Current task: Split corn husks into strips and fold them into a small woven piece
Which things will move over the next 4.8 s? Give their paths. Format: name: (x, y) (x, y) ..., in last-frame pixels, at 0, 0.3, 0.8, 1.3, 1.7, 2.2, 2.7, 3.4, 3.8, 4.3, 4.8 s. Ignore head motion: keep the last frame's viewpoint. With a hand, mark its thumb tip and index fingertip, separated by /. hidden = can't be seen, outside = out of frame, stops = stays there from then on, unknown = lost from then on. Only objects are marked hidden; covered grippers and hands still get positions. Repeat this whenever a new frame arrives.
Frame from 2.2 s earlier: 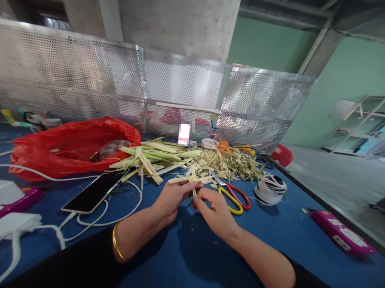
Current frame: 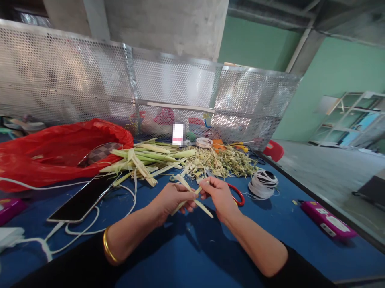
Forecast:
crossed corn husk strips: (194, 195) (199, 209) (202, 216) (196, 198) (198, 204) (191, 181) (190, 183) (189, 184) (189, 185) (188, 185) (193, 197)
left hand: (200, 195)/(197, 201) (207, 207)/(203, 214) (210, 214)/(206, 225) (203, 189)/(199, 202) (207, 202)/(203, 213) (197, 184)/(198, 184) (196, 189)/(191, 181) (198, 186)/(193, 190) (198, 184)/(190, 192) (193, 178)/(192, 189) (200, 194)/(199, 202)
right hand: (200, 181)/(202, 187) (195, 192)/(195, 194) (195, 190)/(202, 196) (200, 182)/(202, 189) (201, 183)/(200, 182) (192, 193)/(196, 203) (190, 199)/(195, 209) (195, 190)/(199, 199) (196, 196)/(199, 208) (203, 177)/(199, 192) (201, 183)/(202, 189)

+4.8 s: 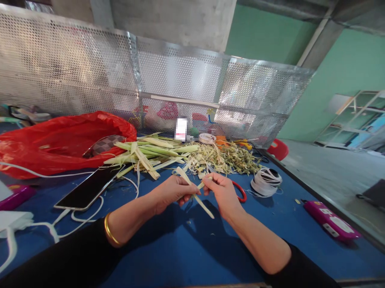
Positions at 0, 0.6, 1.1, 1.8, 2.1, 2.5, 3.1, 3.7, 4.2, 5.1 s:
crossed corn husk strips: (194, 191) (198, 203) (199, 195) (197, 196) (192, 174) (193, 175) (189, 173) (192, 179) (191, 179) (195, 194)
left hand: (202, 188)/(200, 196) (208, 197)/(197, 209) (204, 185)/(205, 200) (206, 193)/(200, 203) (195, 175)/(196, 177) (194, 179)/(193, 173) (191, 174)/(188, 169) (197, 181)/(194, 184) (195, 175)/(193, 180) (203, 191)/(199, 196)
right hand: (202, 177)/(203, 183) (197, 183)/(201, 190) (205, 172)/(202, 175) (200, 177)/(201, 180) (216, 164)/(214, 167) (189, 186)/(192, 199) (201, 180)/(201, 184) (197, 187)/(199, 198) (195, 185)/(198, 199) (201, 178)/(200, 181)

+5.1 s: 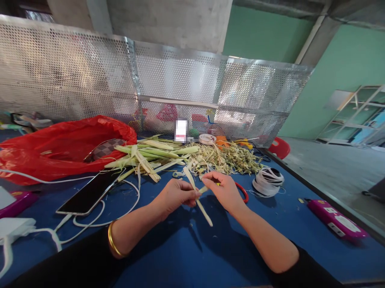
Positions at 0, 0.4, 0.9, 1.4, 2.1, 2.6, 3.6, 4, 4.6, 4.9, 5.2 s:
crossed corn husk strips: (197, 196) (201, 205) (198, 190) (194, 181) (191, 180) (194, 184) (197, 194) (191, 175) (194, 180) (189, 175) (189, 177)
left hand: (204, 193)/(201, 198) (204, 201)/(203, 208) (201, 183)/(199, 195) (193, 178)/(196, 182) (190, 184)/(189, 180) (196, 184)/(196, 185) (204, 192)/(200, 199) (195, 177)/(196, 176) (199, 183)/(199, 179) (192, 176)/(193, 177) (193, 174)/(193, 179)
right hand: (202, 179)/(201, 182) (199, 185)/(206, 192) (209, 171)/(205, 172) (197, 186)/(196, 189) (200, 182)/(202, 190) (197, 184)/(198, 191) (204, 178)/(204, 185) (205, 177)/(204, 180) (187, 193)/(191, 205) (199, 185)/(200, 190) (202, 182)/(201, 186)

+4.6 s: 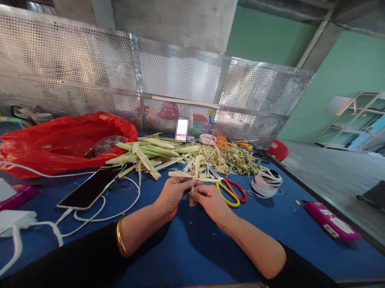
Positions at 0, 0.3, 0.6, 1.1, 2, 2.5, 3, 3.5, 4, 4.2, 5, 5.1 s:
crossed corn husk strips: (195, 178) (190, 174) (190, 176) (201, 200) (196, 181) (194, 178) (199, 179) (200, 180) (192, 178) (194, 179) (197, 182) (197, 179)
left hand: (199, 182)/(199, 178) (193, 174)/(194, 175) (193, 173)/(193, 178) (200, 200)/(199, 211) (199, 185)/(201, 186) (200, 177)/(200, 179) (202, 181)/(202, 180) (201, 184)/(200, 177) (195, 180)/(194, 177) (197, 182)/(196, 177) stops
right hand: (188, 191)/(191, 203) (200, 183)/(200, 189) (203, 181)/(202, 185) (196, 185)/(201, 190) (203, 185)/(200, 188) (194, 193)/(186, 190) (204, 179)/(207, 188) (201, 178)/(205, 187) (202, 183)/(195, 182) (202, 182)/(195, 184) (201, 180)/(202, 181) (204, 179)/(204, 179)

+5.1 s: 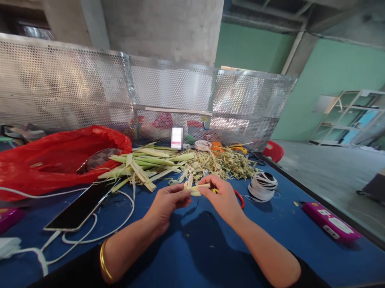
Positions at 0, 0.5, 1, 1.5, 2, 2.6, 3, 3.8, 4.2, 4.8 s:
crossed corn husk strips: (192, 188) (191, 191) (193, 194) (193, 194) (194, 195) (194, 196) (195, 196) (196, 198) (197, 201) (201, 215)
left hand: (195, 190)/(193, 189) (194, 191)/(188, 189) (199, 195)/(191, 192) (196, 197)/(190, 193) (198, 197)/(192, 193) (198, 197)/(193, 193) (198, 198)/(192, 193) (200, 202)/(194, 191) (200, 204)/(199, 200) (206, 223)/(201, 227)
right hand: (199, 188)/(199, 187) (199, 186)/(192, 188) (196, 189)/(197, 192) (197, 192)/(192, 192) (198, 196)/(197, 197) (200, 196)/(197, 198) (200, 196)/(197, 197) (199, 195)/(200, 189) (199, 187)/(197, 188) (195, 198)/(199, 202)

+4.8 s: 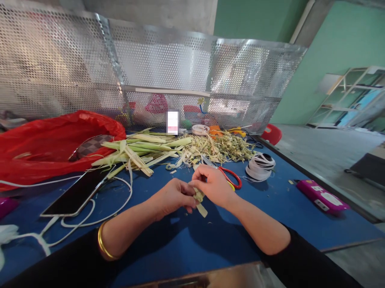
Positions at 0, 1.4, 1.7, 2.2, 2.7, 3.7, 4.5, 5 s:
crossed corn husk strips: (198, 197) (193, 186) (190, 181) (186, 173) (185, 172) (186, 174) (189, 183) (190, 186)
left hand: (202, 203)/(198, 207) (199, 180)/(199, 188) (193, 171)/(195, 183) (192, 173)/(191, 176) (192, 173)/(190, 174) (192, 170)/(187, 179) (198, 178)/(194, 187) (199, 185)/(191, 194)
right hand: (192, 181)/(196, 185) (197, 169)/(198, 175) (205, 162)/(200, 160) (191, 186)/(187, 191) (188, 190)/(185, 194) (192, 179)/(195, 189) (192, 172)/(196, 179) (193, 173)/(193, 178)

